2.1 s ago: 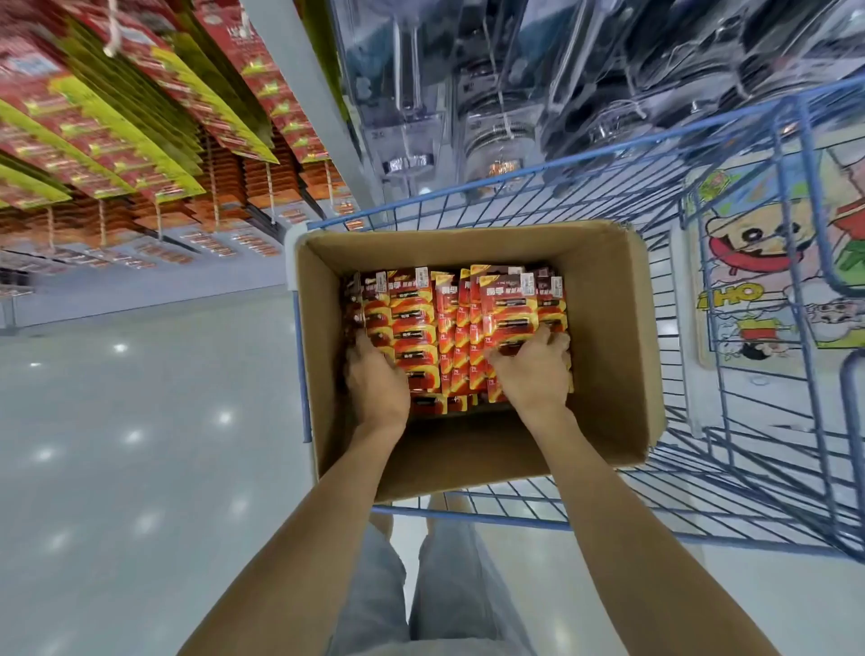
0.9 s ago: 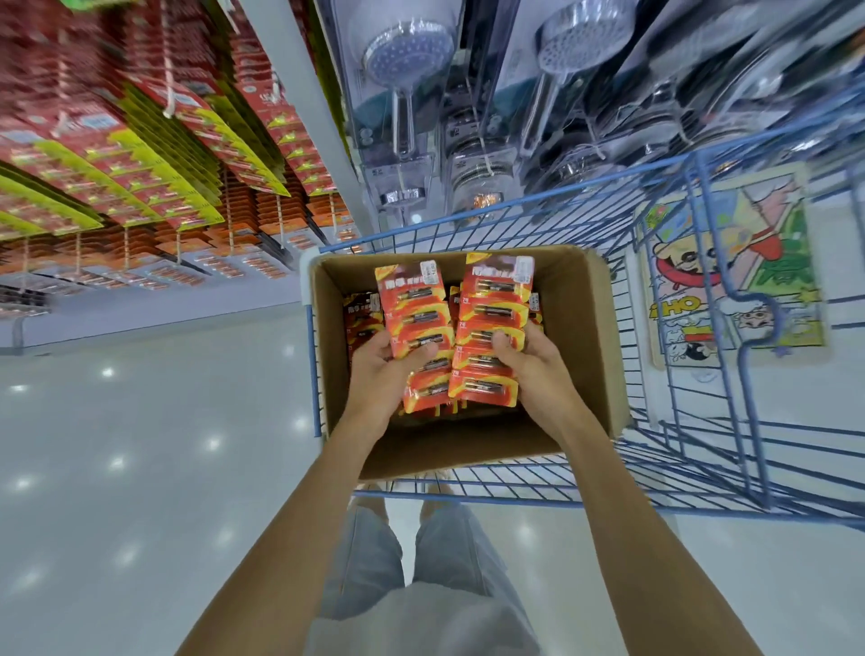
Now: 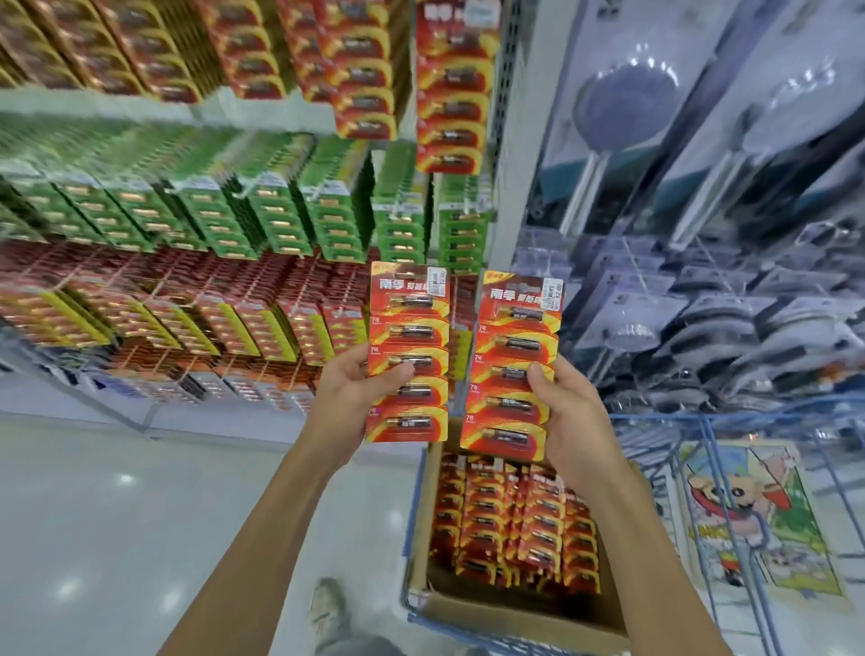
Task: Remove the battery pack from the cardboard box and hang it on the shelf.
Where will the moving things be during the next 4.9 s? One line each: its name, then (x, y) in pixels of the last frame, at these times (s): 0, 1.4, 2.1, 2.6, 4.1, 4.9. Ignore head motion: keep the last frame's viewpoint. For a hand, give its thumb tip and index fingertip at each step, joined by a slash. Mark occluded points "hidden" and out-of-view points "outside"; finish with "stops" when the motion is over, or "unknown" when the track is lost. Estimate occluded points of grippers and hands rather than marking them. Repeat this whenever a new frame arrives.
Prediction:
red and yellow battery pack: (408, 352) (135, 62) (149, 64) (194, 42) (223, 21) (223, 21)
red and yellow battery pack: (511, 367) (215, 66) (237, 58) (257, 43) (295, 20) (295, 20)
left hand: (403, 365)/(405, 341) (131, 71)/(140, 55) (141, 69)/(149, 55) (186, 39)/(197, 42) (212, 75)/(223, 102) (229, 189)/(235, 179)
right hand: (521, 358)/(503, 343) (219, 40)/(224, 46) (237, 27)/(251, 39) outside/(291, 43) (287, 76)/(334, 103) (286, 199)/(339, 196)

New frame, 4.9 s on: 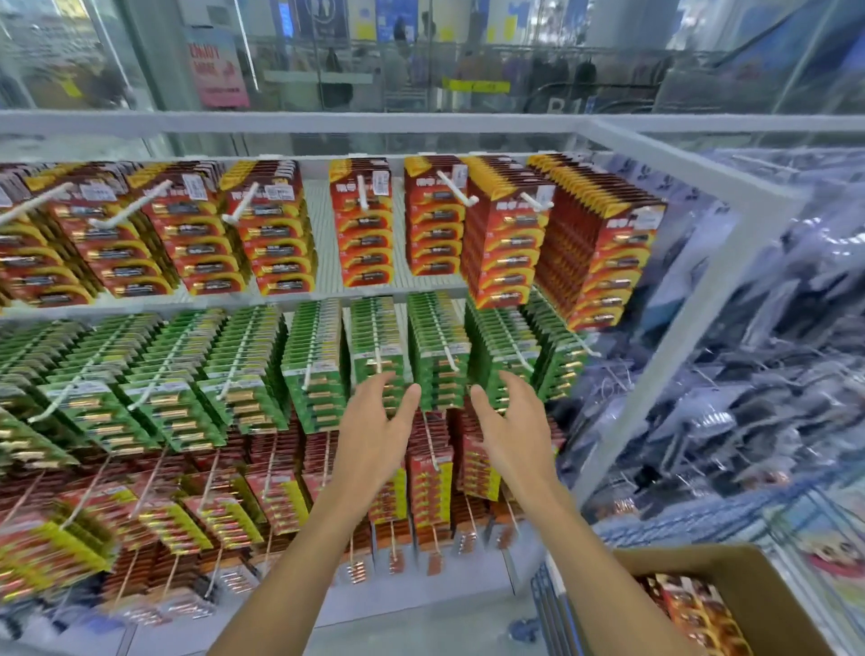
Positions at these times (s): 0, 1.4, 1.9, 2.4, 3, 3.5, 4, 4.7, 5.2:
red and yellow battery pack: hidden hidden (650, 632) (636, 639) (650, 641) (699, 601) (637, 542) (414, 425) (383, 306)
red and yellow battery pack: hidden hidden (709, 627) (695, 629) (693, 638) (754, 590) (706, 524) (499, 413) (490, 307)
left hand: (418, 384)/(393, 367) (695, 611)/(664, 596) (673, 644)/(628, 627) outside/(608, 643) outside/(646, 643) (736, 618)/(688, 592) (656, 549)/(630, 532) (420, 426)/(410, 405) (388, 307)/(384, 293)
right hand: (477, 383)/(504, 366) (755, 645)/(769, 641) (716, 643)/(733, 635) outside/(721, 638) outside/(703, 640) (752, 612)/(739, 579) (719, 533)/(700, 517) (506, 411)/(496, 396) (504, 312)/(509, 287)

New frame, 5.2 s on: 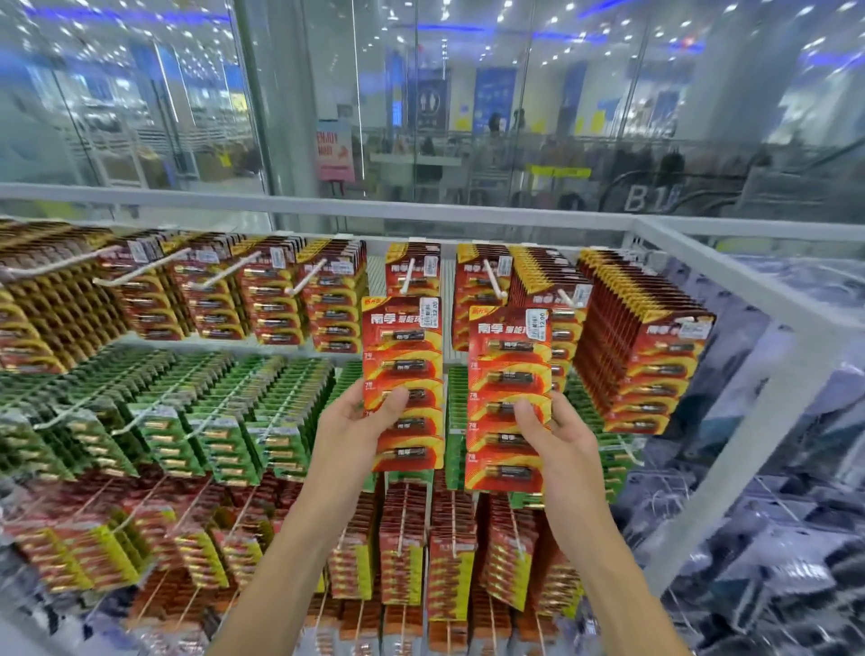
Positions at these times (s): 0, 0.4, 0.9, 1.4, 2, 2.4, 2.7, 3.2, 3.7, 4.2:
red and yellow battery pack: (403, 384) (404, 371) (405, 371) (411, 340) (415, 319) (415, 318) (427, 307) stops
red and yellow battery pack: (508, 399) (507, 378) (506, 377) (489, 344) (483, 322) (485, 319) (492, 310) stops
left hand: (406, 387)/(407, 372) (400, 369)/(404, 358) (399, 364)/(402, 355) (407, 334)/(407, 329) (413, 313)/(412, 320) (412, 315)/(405, 329) (405, 347)/(392, 355) (395, 409)/(392, 401) (507, 525)/(506, 510) outside
right hand: (519, 407)/(527, 383) (517, 367)/(529, 345) (507, 358)/(524, 342) (488, 333)/(483, 333) (475, 314)/(479, 333) (477, 316)/(475, 337) (467, 356)/(468, 377) (456, 411)/(469, 404) (586, 558)/(597, 542) outside

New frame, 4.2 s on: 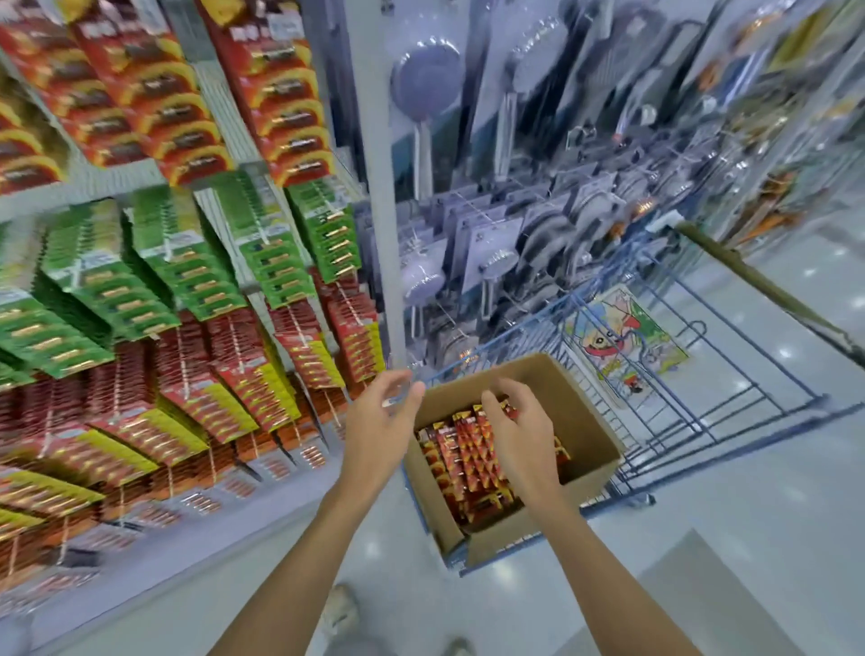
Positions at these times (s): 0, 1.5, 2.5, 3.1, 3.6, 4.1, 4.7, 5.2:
red and yellow battery pack: hidden (500, 423) (478, 450) (466, 396) (352, 378) (46, 398) outside outside
red and yellow battery pack: hidden (538, 411) (524, 424) (532, 373) (424, 346) (182, 353) (44, 216) (37, 127)
left hand: (419, 385)/(413, 372) (517, 437)/(483, 431) (479, 461)/(465, 451) (452, 404)/(444, 392) (342, 388)/(327, 377) (36, 403)/(30, 383) outside outside
right hand: (489, 391)/(497, 377) (538, 430)/(540, 424) (517, 441)/(529, 431) (524, 375)/(513, 366) (420, 349)/(408, 335) (177, 361)/(177, 335) (39, 181)/(51, 168) (13, 83)/(50, 71)

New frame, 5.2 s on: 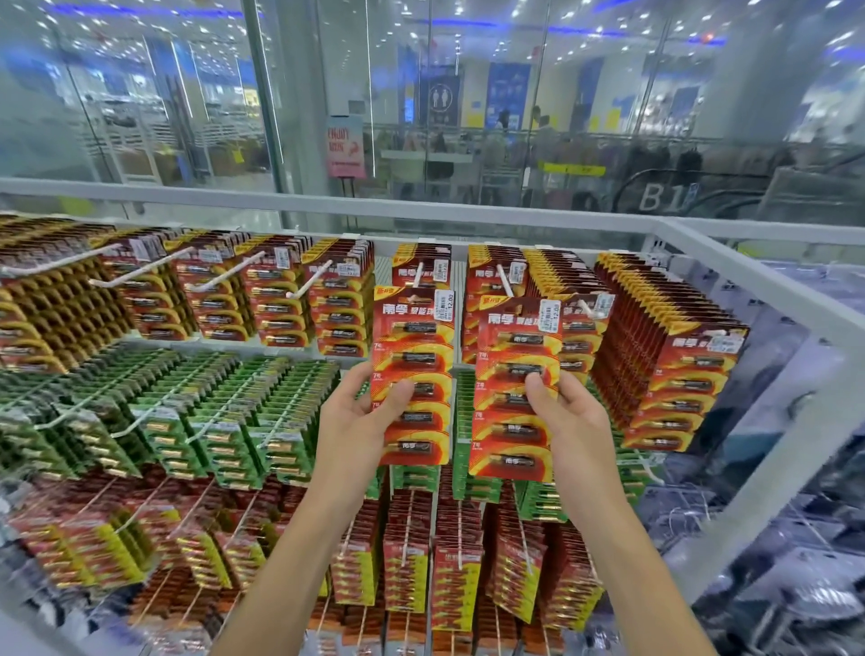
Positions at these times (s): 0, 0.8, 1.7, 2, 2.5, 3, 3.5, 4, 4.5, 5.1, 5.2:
red and yellow battery pack: (412, 376) (412, 349) (418, 319) stops
red and yellow battery pack: (515, 388) (501, 356) (486, 321) (491, 320) stops
left hand: (408, 382)/(399, 359) (412, 348)/(400, 336) (416, 323)/(416, 325) (415, 328)/(414, 336) (401, 378)/(396, 378) (397, 458)/(393, 450) (422, 608)/(422, 595) outside outside outside outside
right hand: (530, 367)/(535, 347) (508, 328)/(509, 334) (496, 311)/(483, 365) (495, 325)/(484, 352) (473, 375)/(480, 390) (476, 443)/(471, 445) (527, 616)/(522, 615) outside outside outside outside

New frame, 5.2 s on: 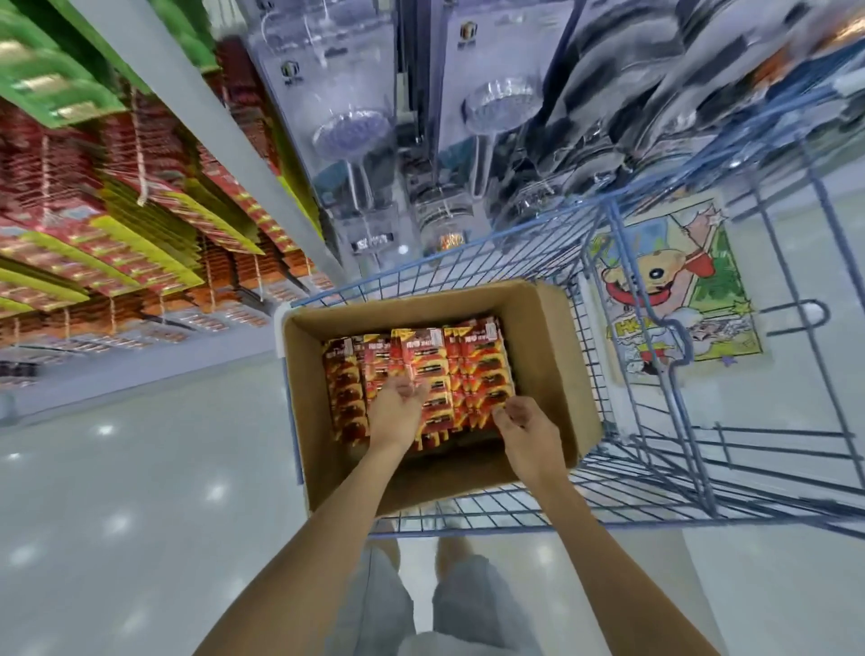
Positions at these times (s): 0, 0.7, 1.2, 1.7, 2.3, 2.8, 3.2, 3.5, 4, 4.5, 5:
red and yellow battery pack: (427, 379) (420, 379) (395, 407) (382, 391) (272, 414) outside outside outside hidden hidden hidden
red and yellow battery pack: (487, 368) (485, 362) (452, 381) (447, 390) (390, 407) outside outside hidden hidden hidden hidden
left hand: (428, 382)/(414, 380) (429, 399)/(412, 382) (400, 415)/(391, 401) (376, 398)/(367, 389) (225, 448)/(234, 419) outside unknown
right hand: (498, 406)/(504, 400) (475, 388)/(498, 374) (448, 408)/(483, 382) (449, 398)/(453, 384) (391, 421)/(383, 387) outside outside unknown

